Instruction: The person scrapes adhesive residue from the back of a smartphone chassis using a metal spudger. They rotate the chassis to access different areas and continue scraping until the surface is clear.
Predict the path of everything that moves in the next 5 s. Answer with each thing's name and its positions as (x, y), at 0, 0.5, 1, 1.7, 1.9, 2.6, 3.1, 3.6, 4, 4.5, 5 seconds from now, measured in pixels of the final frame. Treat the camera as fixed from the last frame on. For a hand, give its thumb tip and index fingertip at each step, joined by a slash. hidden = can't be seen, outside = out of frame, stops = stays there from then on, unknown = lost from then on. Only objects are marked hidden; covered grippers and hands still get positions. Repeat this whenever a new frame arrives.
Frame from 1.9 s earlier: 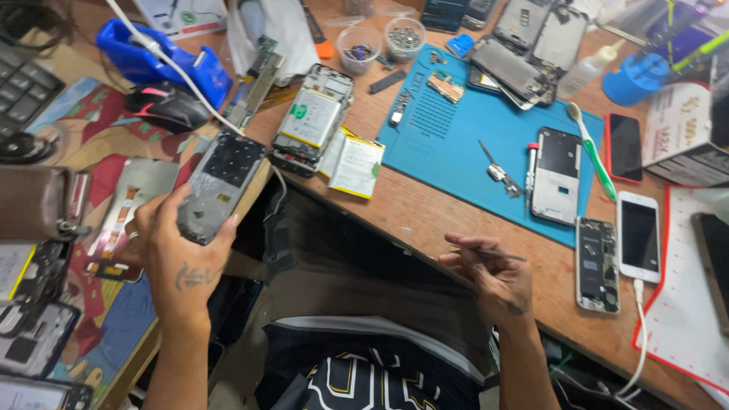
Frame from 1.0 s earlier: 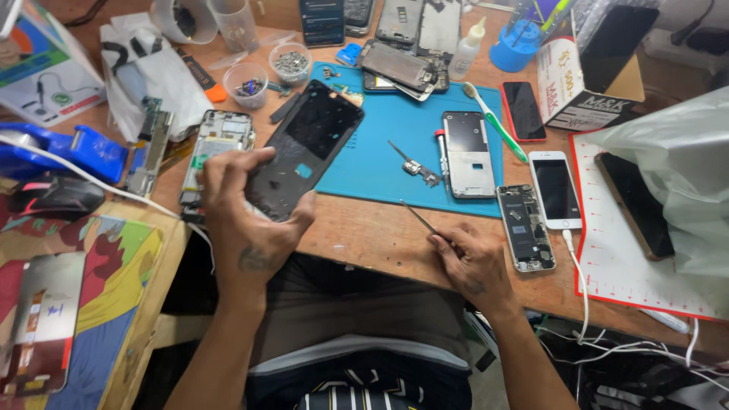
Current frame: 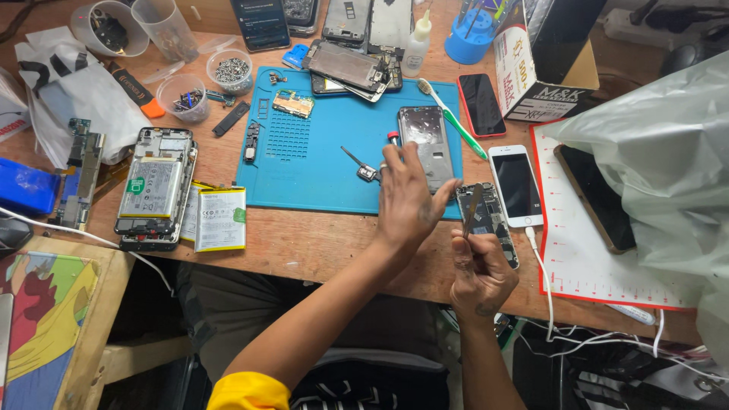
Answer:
metal spudger: (470, 213) (447, 211) (390, 191) (382, 175) (364, 171) (367, 182) (376, 166) (365, 193) (377, 199) (354, 250) (352, 243)
small phone board with flex cable: (366, 171) (366, 171) (366, 171) (334, 179) (234, 133) (231, 99) (306, 183) (307, 220) (337, 222) (305, 280) hidden
small black phone speaker module: (251, 142) (251, 142) (251, 142) (251, 142) (251, 142) (242, 119) (281, 192) (297, 229) (278, 268) (274, 303) hidden
left hand: (454, 185)/(413, 150) (413, 201)/(409, 165) (339, 190)/(337, 175) (323, 196)/(316, 180) (238, 154)/(226, 145) (247, 128)/(233, 111) (301, 201)/(300, 189) (302, 238)/(311, 227) (298, 260)/(308, 248) (301, 307)/(286, 271) (203, 392)/(188, 393)
right hand: (455, 240)/(458, 236) (437, 240)/(439, 232) (391, 222)/(401, 208) (383, 205)/(394, 189) (369, 200)/(379, 184) (371, 211)/(379, 195) (360, 192)/(353, 174) (349, 200)/(348, 208) (354, 201)/(355, 209) (317, 266)/(325, 264) (319, 255)/(318, 247)

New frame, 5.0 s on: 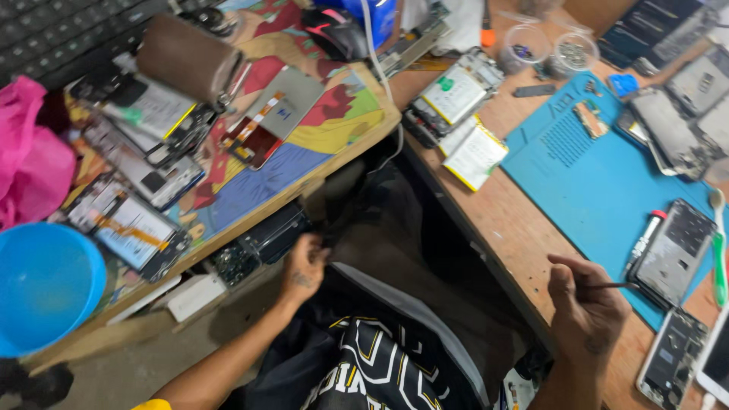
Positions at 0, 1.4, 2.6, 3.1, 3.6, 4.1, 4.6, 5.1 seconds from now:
metal spudger: (604, 286) (673, 274) (666, 202) (662, 201) (662, 210) (658, 220) (661, 219) (657, 223)
opened phone with white battery and green sticker: (454, 95) (454, 95) (487, 87) (485, 79) (492, 52) (578, 204) (564, 207) (557, 213)
left hand: (327, 249)/(319, 239) (267, 187)/(265, 182) (510, 105)/(504, 59) (512, 99)/(505, 33) (535, 63)/(512, 11) (605, 220)/(599, 163) (585, 239)/(595, 176) (585, 247)/(593, 179)
right hand: (560, 265)/(558, 258) (626, 273)/(632, 263) (661, 211)/(679, 206) (658, 213)/(672, 206) (662, 219)/(675, 214) (656, 227)/(669, 223) (654, 227)/(674, 225) (648, 232)/(663, 228)

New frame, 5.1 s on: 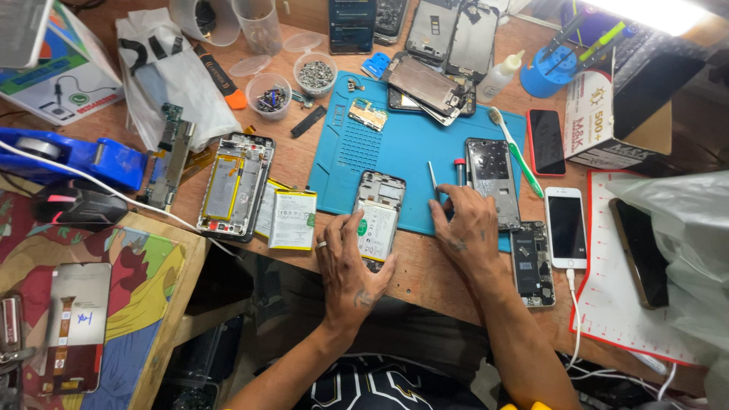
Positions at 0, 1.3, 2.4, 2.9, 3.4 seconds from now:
metal spudger: (435, 187) (423, 195) (440, 194) (438, 201) (438, 201)
right hand: (432, 203)/(439, 191) (419, 212)/(424, 192) (438, 208)/(444, 193) (447, 206)/(459, 185) (459, 203)/(470, 191)

